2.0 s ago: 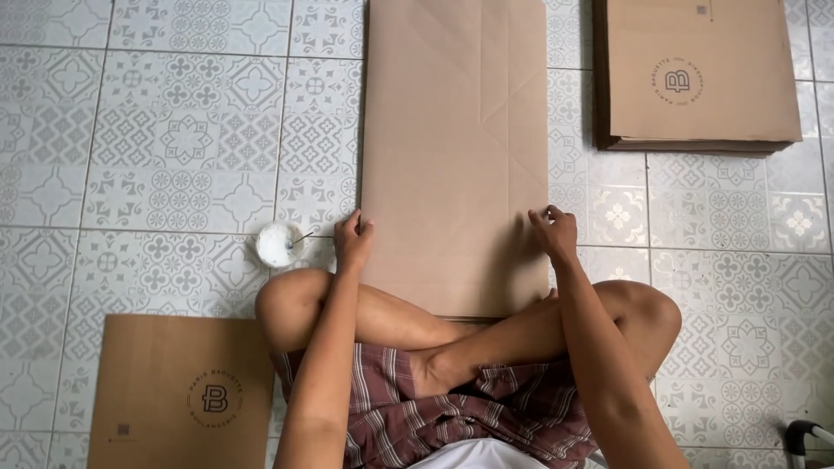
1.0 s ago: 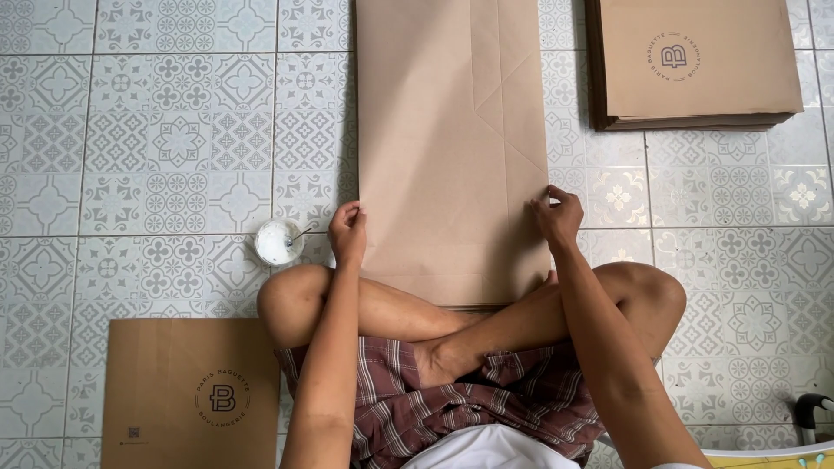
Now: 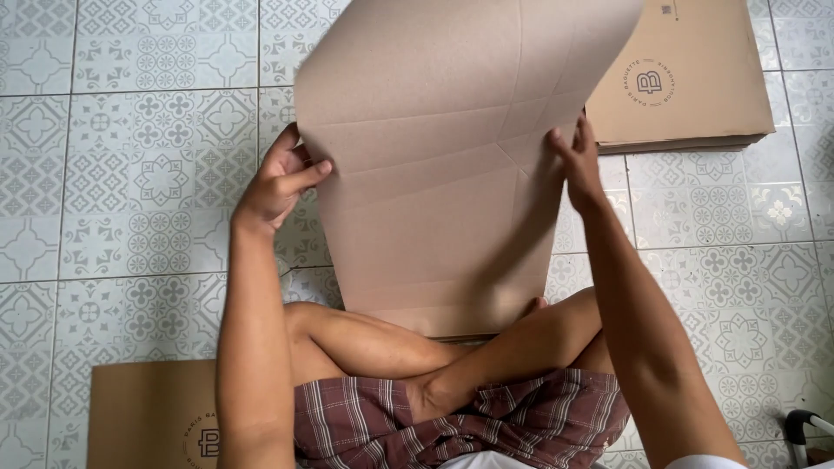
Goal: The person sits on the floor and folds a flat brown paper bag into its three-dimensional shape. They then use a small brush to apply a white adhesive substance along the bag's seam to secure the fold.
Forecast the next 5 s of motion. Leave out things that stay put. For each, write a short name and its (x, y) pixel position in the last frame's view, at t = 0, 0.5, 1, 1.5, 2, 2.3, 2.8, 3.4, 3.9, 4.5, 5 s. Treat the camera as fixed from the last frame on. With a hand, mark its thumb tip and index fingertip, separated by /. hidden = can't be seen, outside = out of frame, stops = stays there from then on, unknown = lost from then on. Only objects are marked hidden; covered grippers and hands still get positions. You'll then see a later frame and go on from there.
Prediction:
brown paper bag sheet with logo: (450, 143) (469, 136) (471, 150) (469, 277) (469, 256) (476, 254) (460, 242) (442, 247) (455, 235) (469, 260) (466, 272)
left hand: (329, 166)/(325, 126) (318, 149)/(308, 131) (320, 156)/(309, 150) (294, 188)/(313, 191) (276, 166)/(292, 158) (315, 190)/(294, 164) (313, 198)/(309, 172) (310, 208)/(310, 196) (336, 229)/(314, 205) (336, 242)/(334, 236) (349, 259)/(333, 238)
right hand: (554, 131)/(582, 115) (608, 128)/(622, 117) (600, 146)/(616, 142) (599, 215)/(588, 206) (602, 179)/(616, 164) (614, 190)/(603, 159) (587, 203)/(597, 171) (514, 198)/(531, 151) (418, 234)/(412, 194) (441, 250)/(427, 218) (385, 249)/(381, 242)

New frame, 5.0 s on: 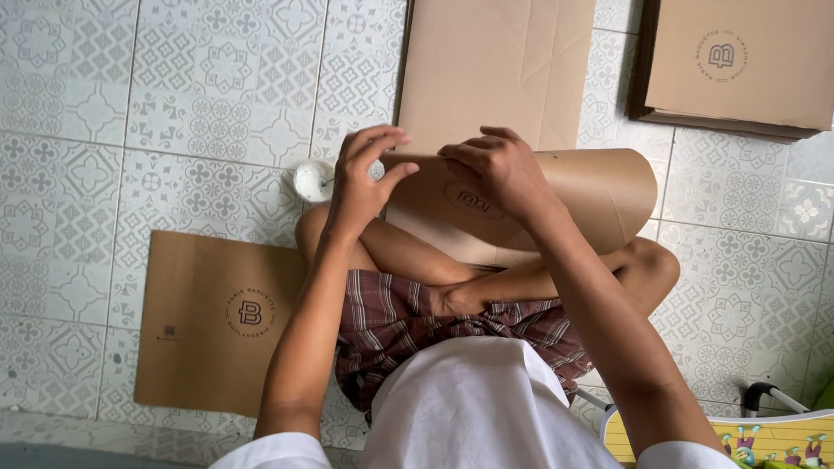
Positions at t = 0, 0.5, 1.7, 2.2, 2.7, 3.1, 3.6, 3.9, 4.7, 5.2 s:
brown paper bag sheet with logo: (508, 202) (503, 199) (507, 175) (512, 182) (509, 187) (508, 164) (516, 172) (515, 175) (518, 158) (523, 171)
left hand: (417, 165)/(407, 142) (420, 160)/(423, 157) (422, 139)/(420, 135) (474, 143)/(471, 140) (478, 138)/(475, 137) (474, 128)/(476, 127) (515, 133)/(514, 127) (519, 134)/(517, 130) (513, 131)/(510, 127) (550, 139)/(550, 136)
right hand: (446, 164)/(444, 157) (436, 166)/(434, 156) (518, 152)/(517, 143) (516, 153)/(512, 140) (500, 144)/(498, 140) (554, 138)/(550, 133) (562, 144)/(558, 138) (549, 144)/(549, 138) (582, 137)/(582, 136) (574, 146)/(575, 144)

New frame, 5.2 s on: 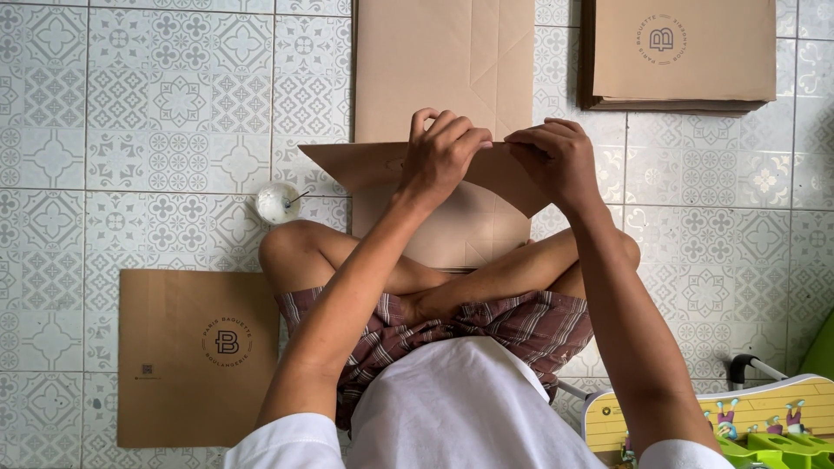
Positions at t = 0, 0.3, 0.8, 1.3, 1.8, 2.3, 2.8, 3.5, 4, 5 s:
brown paper bag sheet with logo: (467, 172) (467, 174) (463, 164) (466, 164) (447, 161) (436, 158) (444, 156) (444, 160) (446, 167) (448, 153)
left hand: (487, 138)/(487, 136) (485, 138)/(484, 135) (480, 135)/(478, 132) (491, 138)/(490, 135) (374, 133)/(379, 129) (325, 119)/(336, 120) (319, 115)/(315, 117) (400, 137)/(394, 99) (413, 142)/(410, 116) (386, 116)/(393, 120)
right hand: (512, 143)/(512, 141) (510, 142)/(510, 140) (560, 139)/(560, 136) (513, 137)/(510, 137) (527, 133)/(523, 136) (531, 129)/(527, 131) (585, 130)/(583, 127) (557, 141)/(555, 147) (565, 143)/(568, 145) (562, 113)/(578, 117)

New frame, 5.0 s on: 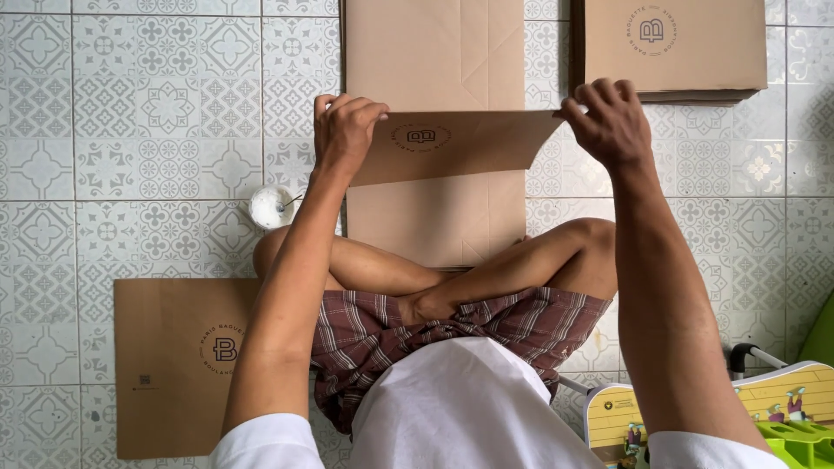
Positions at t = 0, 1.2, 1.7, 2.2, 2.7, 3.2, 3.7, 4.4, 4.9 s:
brown paper bag sheet with logo: (443, 149) (444, 148) (441, 147) (435, 136) (434, 107) stops
left hand: (379, 113)/(387, 117) (370, 117)/(374, 112) (351, 110)/(349, 108) (323, 93)/(308, 71) (329, 129)/(318, 108) (424, 185)/(414, 153) (373, 189)/(351, 159) (254, 225)/(221, 202) (256, 194)/(260, 195)
right hand: (557, 104)/(573, 108) (569, 117)/(570, 107) (562, 106)/(569, 109) (576, 98)/(571, 102) (540, 134)/(559, 111) (427, 193)/(437, 153) (479, 181)/(504, 148) (386, 210)/(378, 222) (286, 207)/(296, 187)

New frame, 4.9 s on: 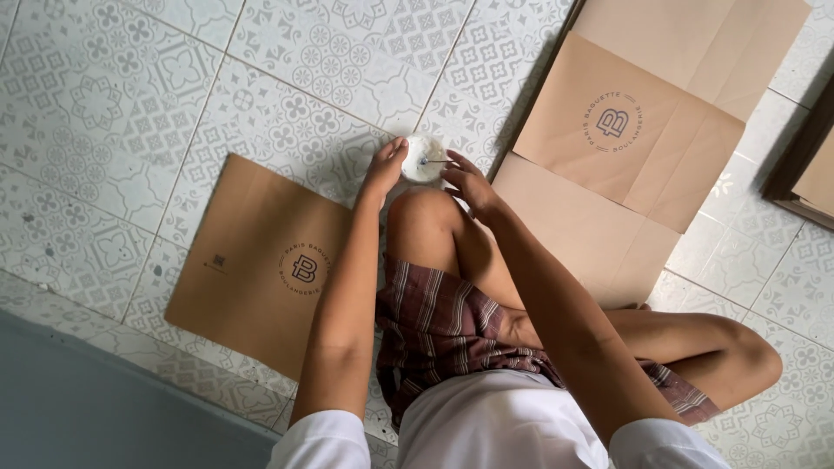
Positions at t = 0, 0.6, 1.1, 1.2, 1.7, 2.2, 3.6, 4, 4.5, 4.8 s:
plastic cup of white glue: (421, 159) (527, 221) (584, 355) (590, 364) (595, 352) (599, 335) (584, 298) (558, 253) (418, 128) (400, 127)
small glue brush: (438, 162) (551, 235) (616, 385) (623, 396) (621, 367) (627, 330) (601, 302) (636, 285) (681, 229) (656, 237)
left hand: (409, 139)/(402, 138) (498, 221)/(501, 186) (550, 364)/(557, 309) (555, 375)/(560, 316) (563, 370)/(564, 309) (572, 353)/(568, 291) (555, 314)/(552, 265) (535, 259)/(529, 221) (394, 123)/(393, 108) (379, 108)/(368, 99)
right hand: (442, 170)/(450, 151) (572, 254)/(590, 220) (642, 415)/(650, 411) (642, 425)/(654, 425) (635, 395)/(645, 398) (665, 358)/(665, 358) (643, 325)/(640, 330) (677, 309)/(669, 314) (705, 249)/(700, 249) (680, 253)/(675, 251)

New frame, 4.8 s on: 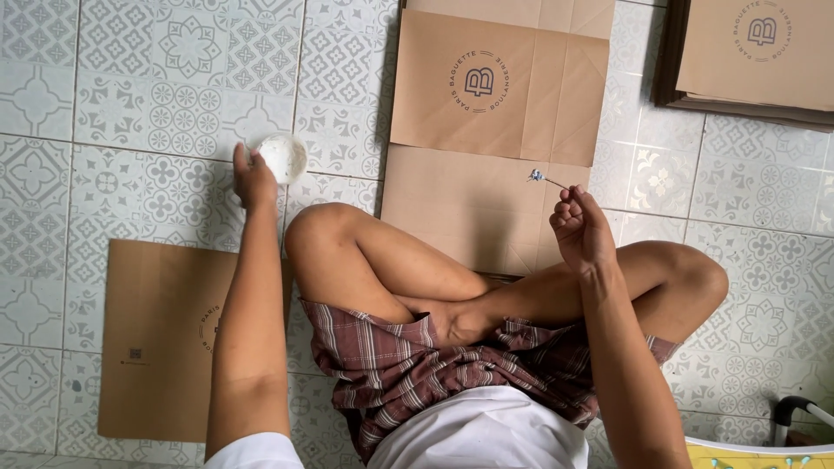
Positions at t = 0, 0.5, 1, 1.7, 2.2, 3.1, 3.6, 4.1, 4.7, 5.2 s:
brown paper bag sheet with logo: (498, 94) (498, 94) (496, 100) (513, 90) (520, 105) (507, 93) (521, 104) (505, 95) (495, 99) (492, 98)
small glue brush: (551, 182) (546, 185) (539, 186) (538, 180) (541, 195) (520, 194) (465, 205) (486, 188) (588, 163) (590, 169)
left hand: (249, 147)/(238, 142) (401, 102)/(390, 71) (416, 64)/(403, 21) (410, 48)/(409, 48) (428, 143)/(431, 141) (406, 140)/(408, 139) (411, 162)/(415, 163) (412, 144)/(405, 136) (390, 149)/(380, 130) (386, 149)/(379, 133)
right hand: (578, 190)/(572, 190) (574, 192)/(570, 193) (567, 191)/(569, 196) (568, 184)/(564, 188) (571, 204)/(567, 205) (548, 203)/(549, 205) (482, 221)/(486, 225) (496, 204)/(502, 204) (604, 168)/(606, 173) (599, 176)/(602, 179)

